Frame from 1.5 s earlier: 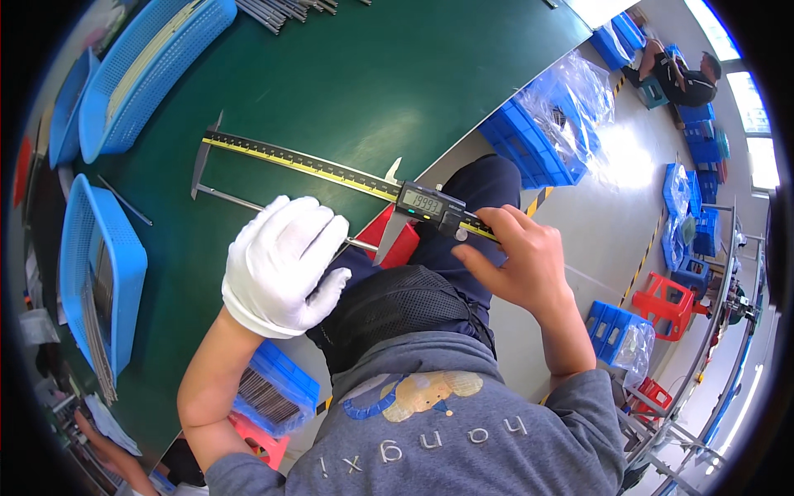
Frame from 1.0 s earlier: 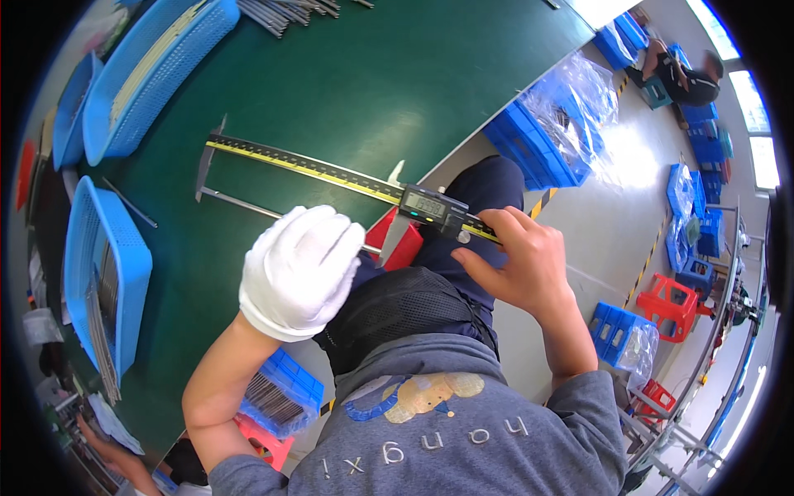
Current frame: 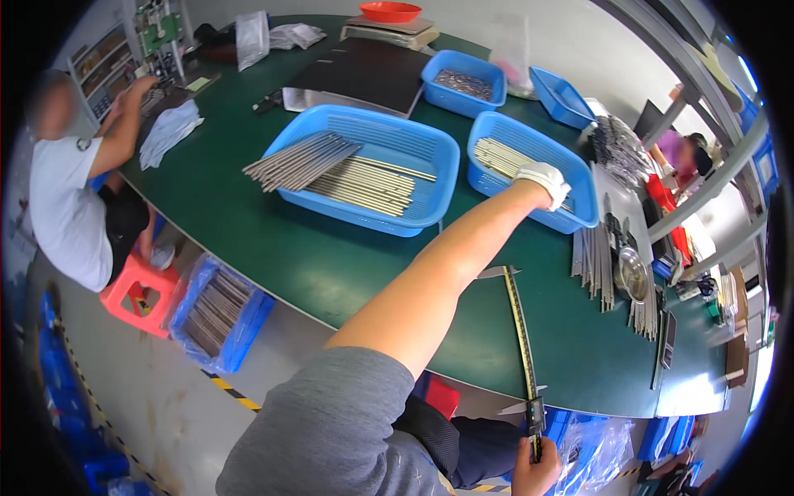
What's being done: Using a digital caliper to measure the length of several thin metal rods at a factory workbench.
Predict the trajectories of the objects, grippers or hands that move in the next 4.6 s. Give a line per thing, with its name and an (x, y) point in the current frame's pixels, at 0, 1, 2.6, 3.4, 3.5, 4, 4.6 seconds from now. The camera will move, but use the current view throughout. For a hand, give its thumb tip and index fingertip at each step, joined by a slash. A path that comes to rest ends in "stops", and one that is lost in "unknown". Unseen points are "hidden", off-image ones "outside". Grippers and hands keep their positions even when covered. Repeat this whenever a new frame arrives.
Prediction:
digital caliper: (525, 353) (523, 359) (514, 368) (508, 371) (506, 369) (508, 378) (515, 358)
thin metal rod: hidden (484, 206) (487, 344) (483, 344) (480, 342) (539, 305) (514, 154)
left hand: (568, 190)/(554, 188) (459, 224)/(481, 215) (477, 362)/(490, 364) (465, 389)/(494, 386) (468, 391)/(492, 389) (538, 338)/(563, 346) (527, 156)/(517, 159)
right hand: (525, 440)/(537, 437) (527, 442)/(540, 442) (512, 451)/(530, 450) (500, 443)/(519, 444) (501, 443)/(519, 446) (503, 448)/(519, 450) (496, 415)/(512, 419)

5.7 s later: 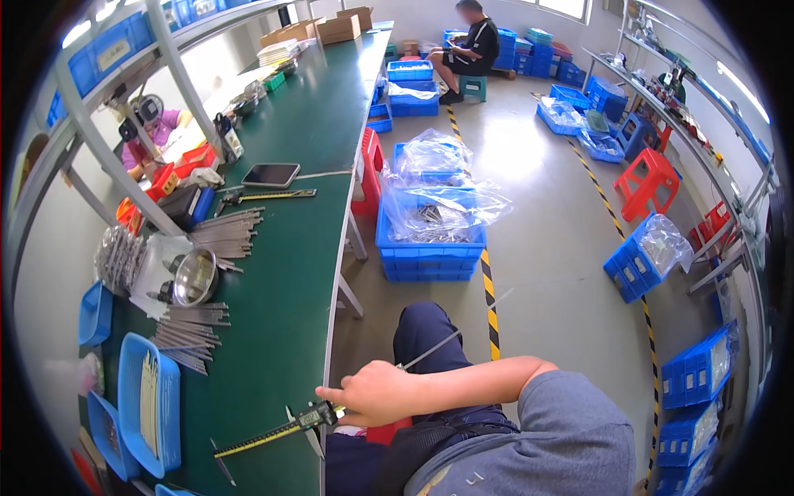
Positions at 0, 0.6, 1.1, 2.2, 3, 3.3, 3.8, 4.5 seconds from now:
digital caliper: (283, 430) (305, 401) (305, 398) (307, 402) (304, 403) (304, 402) (304, 410) (307, 426)
left hand: outside (332, 468)/(323, 450) (331, 463)/(322, 450) (330, 461)/(326, 450) (330, 462)/(324, 452) (331, 461)/(324, 451) (321, 464)/(317, 453) (317, 474)/(305, 456)
right hand: (346, 421)/(327, 392) (386, 390)/(368, 365) (387, 390)/(369, 366) (391, 392)/(371, 368) (392, 394)/(371, 373) (393, 395)/(374, 373) (393, 401)/(371, 381) (387, 419)/(382, 396)

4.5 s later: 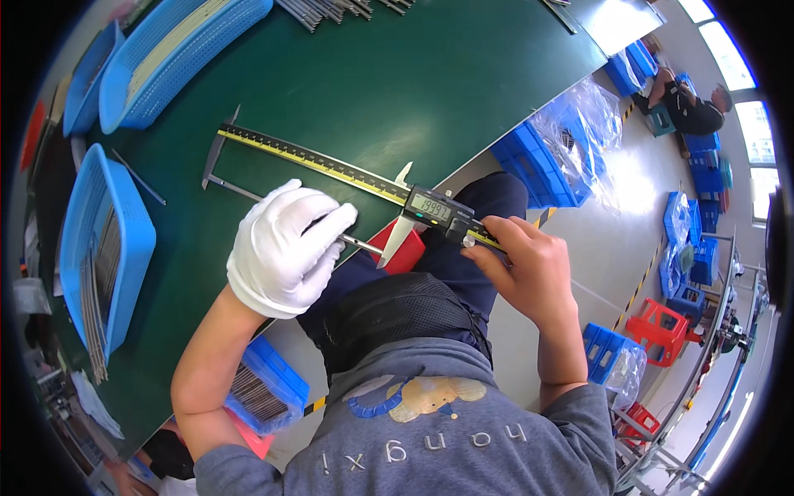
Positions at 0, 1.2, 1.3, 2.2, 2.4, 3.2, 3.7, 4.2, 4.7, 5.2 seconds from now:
digital caliper: (367, 182) (387, 146) (380, 138) (365, 140) (378, 145) (403, 137) (398, 140) (394, 154) (393, 172) (382, 184)
thin metal rod: (293, 212) (224, 21) (218, 20) hidden hidden hidden hidden hidden hidden hidden
thin metal rod: hidden hidden hidden (169, 164) (319, 213) (317, 183) (315, 188) (306, 194) (306, 210) (300, 218)
left hand: (329, 246)/(350, 216) (244, 9)/(240, 8) (235, 6)/(229, 6) (169, 188)/(170, 161) (328, 232)/(346, 208) (344, 209)/(340, 210) (340, 211)/(346, 203) (318, 217)/(326, 208) (305, 229)/(320, 217) (302, 237)/(321, 215)
right hand: (467, 252)/(483, 226) (492, 219)/(500, 198) (491, 214)/(498, 194) (475, 199)/(491, 186) (481, 206)/(499, 192) (497, 215)/(510, 190) (500, 220)/(509, 193) (501, 230)/(505, 203) (496, 252)/(505, 225) (479, 259)/(494, 235)

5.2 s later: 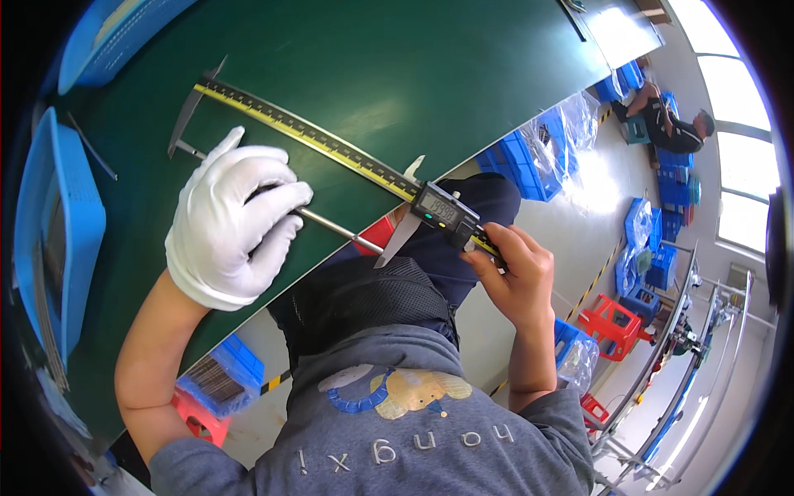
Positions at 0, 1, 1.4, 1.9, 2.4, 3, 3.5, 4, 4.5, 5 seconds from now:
digital caliper: (366, 164) (358, 158) (360, 155) (365, 129) (365, 144) (372, 139) (370, 136) (369, 140) (369, 140) (370, 148)
thin metal rod: (275, 200) (258, 227) outside hidden hidden hidden hidden hidden hidden hidden
thin metal rod: hidden hidden hidden hidden (29, 227) (297, 189) (291, 182) (288, 182) (287, 186) (281, 187)
left hand: (276, 221)/(301, 198) (265, 222)/(275, 216) outside (43, 176)/(43, 169) (28, 226)/(26, 225) (314, 221)/(326, 207) (307, 219)/(324, 201) (300, 208)/(326, 199) (309, 211)/(318, 206) (294, 208)/(310, 204)
right hand: (463, 254)/(481, 231) (458, 245)/(472, 218) (455, 245)/(470, 219) (475, 226)/(486, 203) (468, 230)/(479, 204) (477, 235)/(490, 207) (473, 237)/(490, 213) (478, 239)/(489, 216) stops

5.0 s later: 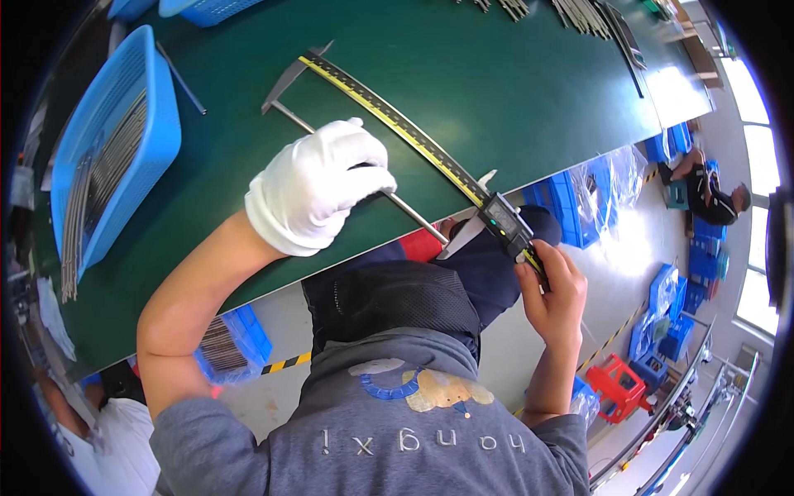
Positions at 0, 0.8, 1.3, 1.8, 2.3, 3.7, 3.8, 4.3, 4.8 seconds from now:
digital caliper: (439, 157) (425, 171) (421, 167) (424, 126) (413, 129) (413, 139) (406, 135) (430, 103) (437, 128)
thin metal rod: (360, 169) (350, 177) (346, 175) (372, 130) outside hidden hidden hidden hidden
left hand: (366, 190)/(383, 190) (351, 199)/(378, 190) (359, 232)/(390, 197) (405, 182)/(454, 179) (575, 17)/(583, 26) (554, 3)/(561, 0) (559, 7)/(564, 4) (97, 177)/(94, 178) (204, 113)/(224, 72)
right hand: (520, 262)/(532, 245) (497, 267)/(520, 254) (483, 266)/(514, 246) (485, 199)/(515, 141) (462, 193)/(490, 137) (479, 199)/(509, 143) (485, 200)/(515, 144) (517, 189)/(544, 137) (517, 216)/(540, 182)

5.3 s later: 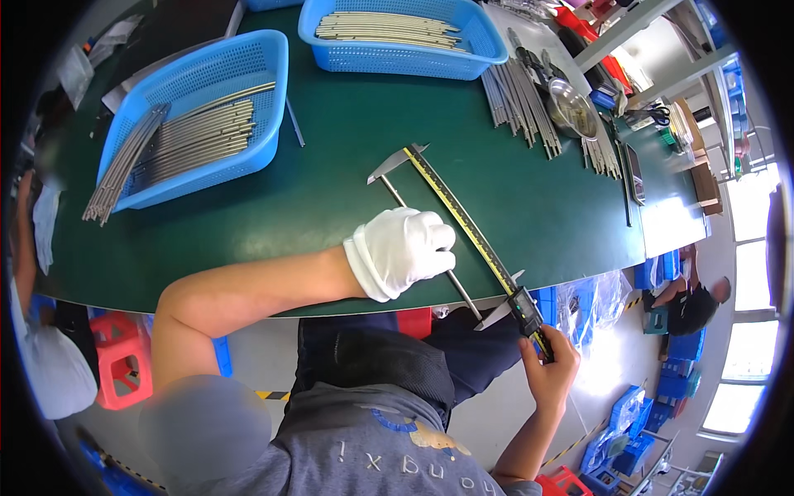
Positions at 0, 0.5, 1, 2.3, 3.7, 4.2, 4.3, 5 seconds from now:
digital caliper: (484, 248) (481, 248) (476, 254) (461, 264) (469, 238) (467, 248) stops
thin metal rod: (433, 246) (429, 249) (421, 248) (415, 254) hidden hidden hidden hidden
thin metal rod: hidden hidden hidden hidden hidden (387, 193) (429, 267) (419, 251)
left hand: (432, 266)/(447, 261) (428, 271)/(440, 266) (409, 264)/(429, 259) (400, 285)/(435, 264) (161, 131)/(161, 124) (382, 210)/(408, 190) (422, 286)/(450, 274) (422, 283)/(439, 273)
right hand: (520, 341)/(539, 328) (519, 346)/(537, 333) (515, 349)/(532, 334) (490, 354)/(513, 341) (514, 337)/(528, 328) (509, 342)/(526, 328) (508, 343)/(525, 331) (509, 349)/(527, 336)

